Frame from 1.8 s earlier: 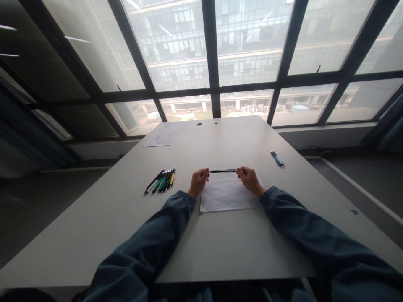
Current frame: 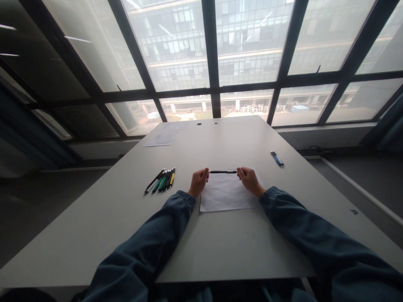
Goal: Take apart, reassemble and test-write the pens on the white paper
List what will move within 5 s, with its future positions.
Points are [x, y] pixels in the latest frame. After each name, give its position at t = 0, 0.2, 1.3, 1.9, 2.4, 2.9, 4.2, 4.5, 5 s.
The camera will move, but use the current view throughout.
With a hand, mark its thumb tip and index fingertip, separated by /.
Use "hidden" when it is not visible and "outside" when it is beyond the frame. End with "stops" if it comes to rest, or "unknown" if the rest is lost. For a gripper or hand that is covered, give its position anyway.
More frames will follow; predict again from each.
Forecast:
left hand: [208, 168]/[207, 180] [208, 168]/[207, 180] [208, 169]/[207, 181] [208, 169]/[207, 181] [209, 169]/[208, 181] [209, 169]/[208, 182] [211, 170]/[210, 172] stops
right hand: [238, 168]/[240, 178] [238, 168]/[239, 178] [238, 168]/[240, 178] [238, 168]/[240, 178] [238, 168]/[240, 179] [238, 168]/[241, 179] [237, 168]/[237, 174] [236, 169]/[235, 170] [235, 170]/[235, 170]

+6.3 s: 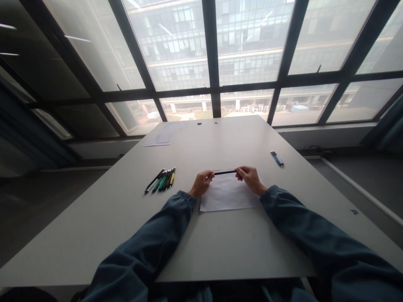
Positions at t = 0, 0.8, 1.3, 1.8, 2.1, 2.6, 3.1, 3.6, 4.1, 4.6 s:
left hand: [214, 174]/[214, 178] [214, 175]/[214, 180] [213, 172]/[213, 180] [214, 174]/[213, 172] [214, 173]/[213, 173] [214, 172]/[213, 174] [214, 172]/[212, 168] [215, 174]/[213, 173] [215, 173]/[214, 176] [214, 172]/[214, 181]

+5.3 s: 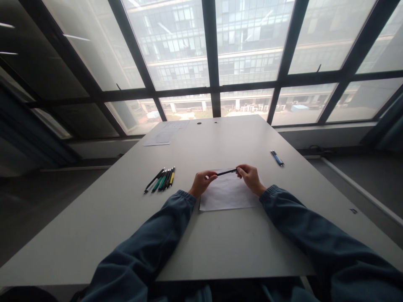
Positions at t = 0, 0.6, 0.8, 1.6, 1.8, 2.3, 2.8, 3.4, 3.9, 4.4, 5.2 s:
black pen barrel: [228, 171] [227, 171] [227, 172] [226, 172] [226, 172] [228, 171] [228, 171] [230, 170] [237, 166] [242, 161] [231, 172]
small black pen tip cone: hidden hidden hidden hidden hidden hidden hidden hidden [209, 170] [207, 169] [215, 176]
left hand: [217, 176]/[217, 175] [216, 174]/[215, 174] [216, 174]/[215, 175] [215, 173]/[215, 172] [215, 173]/[215, 173] [216, 175]/[216, 174] [216, 175]/[217, 173] [215, 174]/[215, 175] [210, 170]/[211, 171] [209, 168]/[209, 169] [217, 175]/[217, 176]
right hand: [237, 168]/[236, 169] [238, 169]/[237, 169] [238, 170]/[237, 170] [235, 170]/[236, 171] [235, 170]/[236, 171] [239, 169]/[239, 170] [239, 169]/[239, 170] [241, 168]/[240, 167] [248, 166]/[246, 165] [252, 164]/[250, 163] [240, 171]/[238, 171]

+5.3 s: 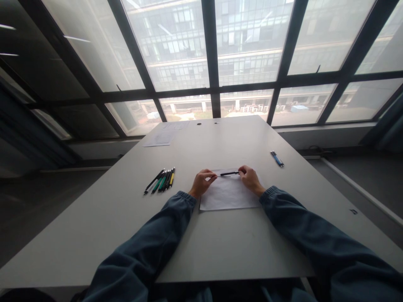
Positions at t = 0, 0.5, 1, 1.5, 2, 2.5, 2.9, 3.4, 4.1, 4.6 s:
right hand: [240, 172]/[238, 172] [240, 173]/[238, 174] [238, 174]/[236, 173] [230, 181]/[230, 179] [233, 176]/[232, 178] [237, 173]/[235, 176] [236, 175]/[234, 176] stops

